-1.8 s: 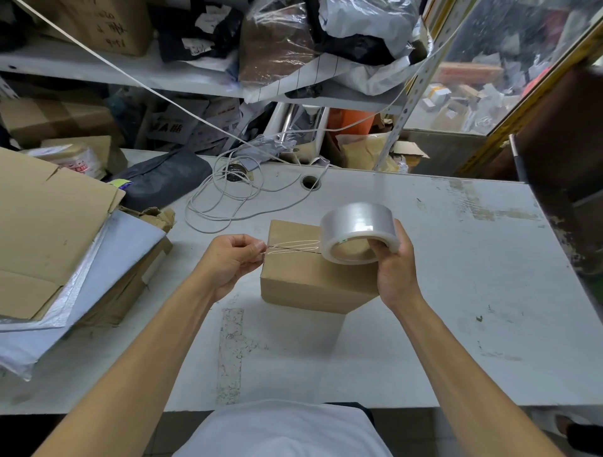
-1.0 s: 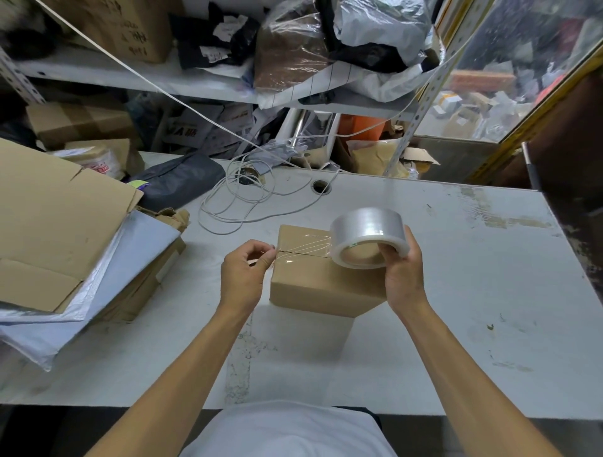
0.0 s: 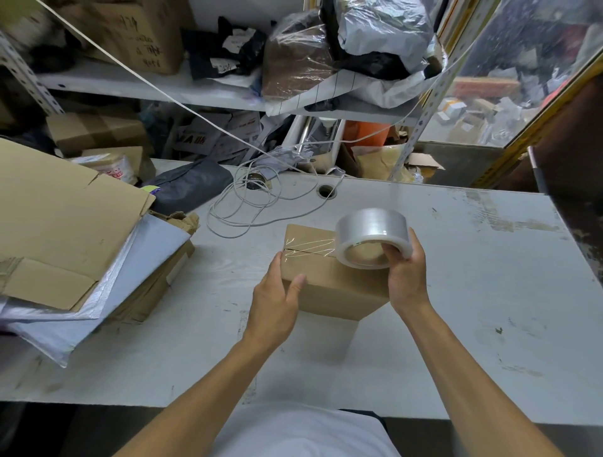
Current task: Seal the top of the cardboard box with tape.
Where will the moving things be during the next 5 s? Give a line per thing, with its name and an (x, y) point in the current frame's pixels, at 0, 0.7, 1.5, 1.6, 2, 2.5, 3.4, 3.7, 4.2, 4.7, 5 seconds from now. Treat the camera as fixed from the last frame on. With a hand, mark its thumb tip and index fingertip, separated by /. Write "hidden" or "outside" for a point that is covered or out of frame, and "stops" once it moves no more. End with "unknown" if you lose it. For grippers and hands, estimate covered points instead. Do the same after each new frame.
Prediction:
small brown cardboard box: (328, 276) (329, 275) (338, 275) (340, 277) (341, 275) (344, 277) (331, 271) (317, 268) (308, 266) stops
roll of clear packing tape: (372, 238) (373, 243) (446, 275) (450, 276) (460, 275) (444, 278) (478, 282) (474, 279) (490, 260) (447, 265) (451, 269)
left hand: (301, 270)/(286, 245) (322, 296)/(300, 235) (314, 302)/(308, 239) (322, 301)/(316, 238) (339, 301)/(328, 231) (338, 303)/(344, 238) (374, 309)/(385, 261) (399, 301)/(382, 242) (390, 287)/(376, 227) (381, 289)/(366, 228) (379, 292)/(362, 229)
right hand: (378, 234)/(380, 231) (376, 241)/(387, 235) (415, 282)/(425, 246) (419, 282)/(428, 247) (420, 284)/(435, 249) (424, 287)/(427, 256) (418, 286)/(428, 255) (403, 284)/(414, 252) (407, 266)/(409, 241) (375, 286)/(379, 261) (415, 258)/(416, 252)

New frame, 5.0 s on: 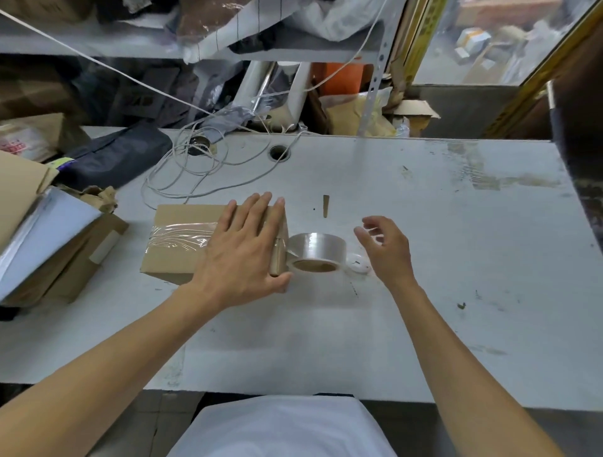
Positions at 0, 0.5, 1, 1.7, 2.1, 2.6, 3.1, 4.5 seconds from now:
small brown cardboard box: (215, 243) (211, 245) (210, 245) (209, 246) (209, 246) (210, 247) (201, 238) (202, 238)
small white oval cutter: (357, 265) (367, 237) (308, 237) (305, 229) (315, 270) (354, 251) (358, 255) (358, 255)
left hand: (292, 273)/(275, 198) (291, 268)/(272, 196) (286, 268)/(270, 197) (286, 273)/(269, 197) (286, 280)/(269, 194) (284, 279)/(268, 195) (281, 256)/(255, 179) (277, 248)/(252, 177)
right hand: (355, 228)/(361, 222) (361, 231)/(368, 235) (303, 226)/(308, 229) (296, 218)/(302, 225) (310, 259)/(314, 265) (351, 248)/(354, 244) (270, 217)/(283, 183) (267, 258)/(267, 207)

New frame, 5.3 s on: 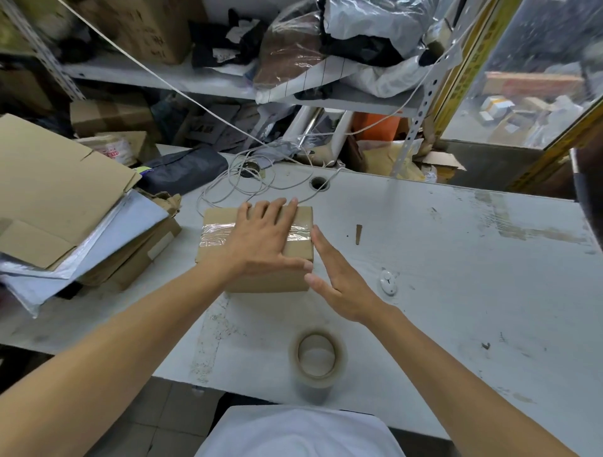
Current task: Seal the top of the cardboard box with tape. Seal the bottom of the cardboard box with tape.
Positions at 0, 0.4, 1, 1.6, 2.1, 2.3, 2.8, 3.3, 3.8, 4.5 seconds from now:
small brown cardboard box: (256, 248) (258, 247) (269, 246) (308, 254) (306, 251) (300, 252) (298, 258) (297, 266) stops
roll of clear packing tape: (318, 357) (318, 357) (318, 357) (318, 357) (318, 357) (318, 357) (318, 357) (317, 352) (293, 389) (286, 425)
left hand: (313, 260)/(292, 196) (278, 238)/(264, 199) (255, 224)/(253, 198) (302, 209)/(291, 203) (303, 204)/(295, 195) (299, 216)/(290, 199) (273, 264)/(264, 243) (267, 365)/(264, 337) (274, 423)/(268, 358) outside/(279, 368)
right hand: (305, 272)/(314, 227) (302, 273)/(308, 227) (293, 237)/(297, 220) (296, 254)/(323, 191) (304, 205)/(321, 194) (302, 200)/(320, 194) (334, 268)/(345, 255) (303, 391)/(299, 369) (299, 430)/(298, 396) (288, 451)/(280, 427)

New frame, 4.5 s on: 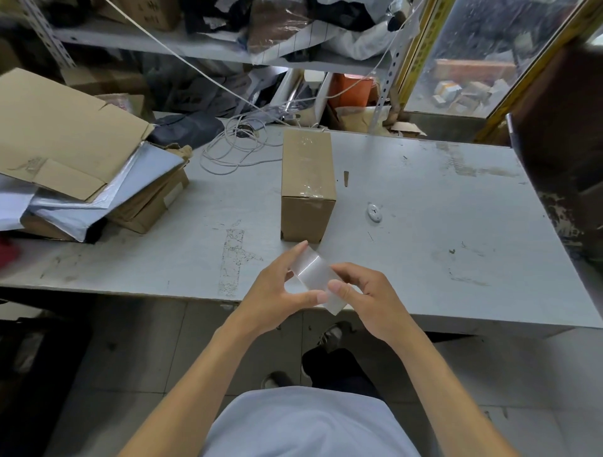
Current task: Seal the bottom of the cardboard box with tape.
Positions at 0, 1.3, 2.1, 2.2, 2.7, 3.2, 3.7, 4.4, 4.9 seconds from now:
roll of clear packing tape: (318, 279) (310, 270) (312, 271) (315, 274) (311, 274) (309, 278) (310, 275) (310, 274) (315, 269)
left hand: (331, 294)/(309, 241) (324, 300)/(296, 229) (308, 264)/(297, 238) (313, 267)/(303, 239) (306, 267)/(293, 240) (283, 263)/(285, 241) (284, 267)/(284, 254) (277, 266)/(285, 259) (283, 264)/(287, 266)
right hand: (327, 280)/(318, 271) (317, 270)/(309, 267) (321, 278)/(309, 266) (312, 270)/(305, 264) (308, 265)/(304, 267) (302, 270)/(304, 274) (306, 268)/(306, 272) (304, 267)/(306, 270) (308, 266)/(311, 264)

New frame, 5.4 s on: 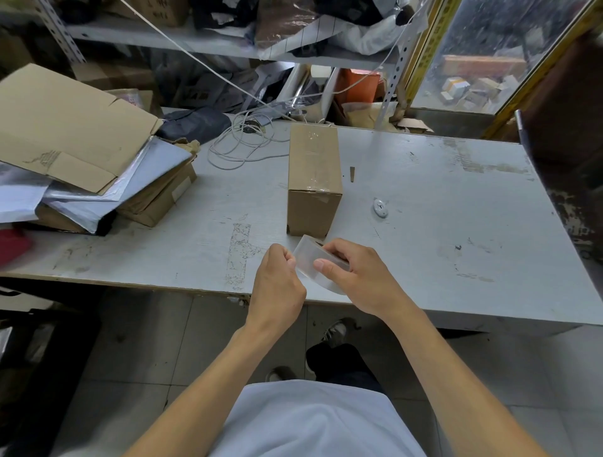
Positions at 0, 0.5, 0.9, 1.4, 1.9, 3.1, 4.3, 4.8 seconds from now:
roll of clear packing tape: (320, 264) (319, 257) (323, 255) (322, 252) (322, 252) (309, 256) stops
left hand: (288, 260)/(292, 264) (307, 258)/(300, 239) (316, 259)/(306, 241) (311, 258)/(302, 243) (309, 259)/(301, 244) (280, 246)/(280, 231) (293, 243)/(299, 241) (289, 245)/(292, 247)
right hand: (314, 258)/(318, 259) (316, 249)/(320, 254) (319, 250)/(322, 251) (317, 248)/(322, 251) (315, 249)/(321, 254) (303, 251)/(307, 251) (304, 249)/(314, 247) (295, 270)/(305, 240)

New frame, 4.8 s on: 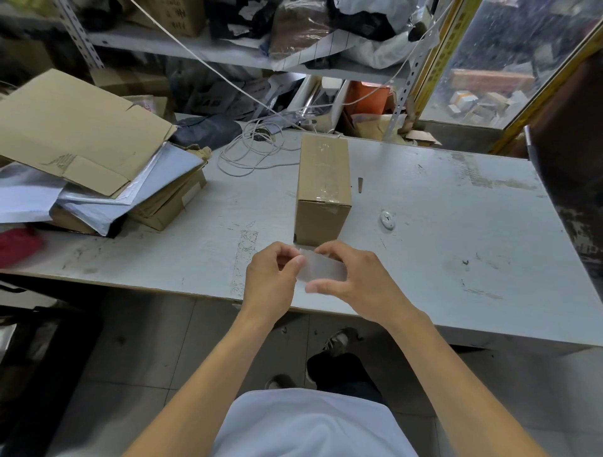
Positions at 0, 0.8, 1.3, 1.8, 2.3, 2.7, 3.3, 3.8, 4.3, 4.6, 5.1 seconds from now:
roll of clear packing tape: (322, 267) (345, 270) (360, 268) (389, 223) (397, 170) (382, 134) (370, 135) stops
left hand: (298, 256)/(301, 258) (306, 253)/(312, 258) (289, 234)/(292, 236) (314, 208)/(309, 207) (301, 150)/(300, 146) (291, 123)/(288, 121) (289, 124)/(288, 120) (290, 123)/(288, 122) (291, 128)/(290, 125) (291, 126)/(290, 122) (293, 123)/(292, 118)
right hand: (304, 282)/(315, 252) (331, 286)/(336, 251) (350, 278)/(357, 243) (375, 239)/(372, 211) (387, 178)/(385, 163) (365, 120)/(371, 130) (348, 126)/(370, 136) (353, 122)/(374, 135) stops

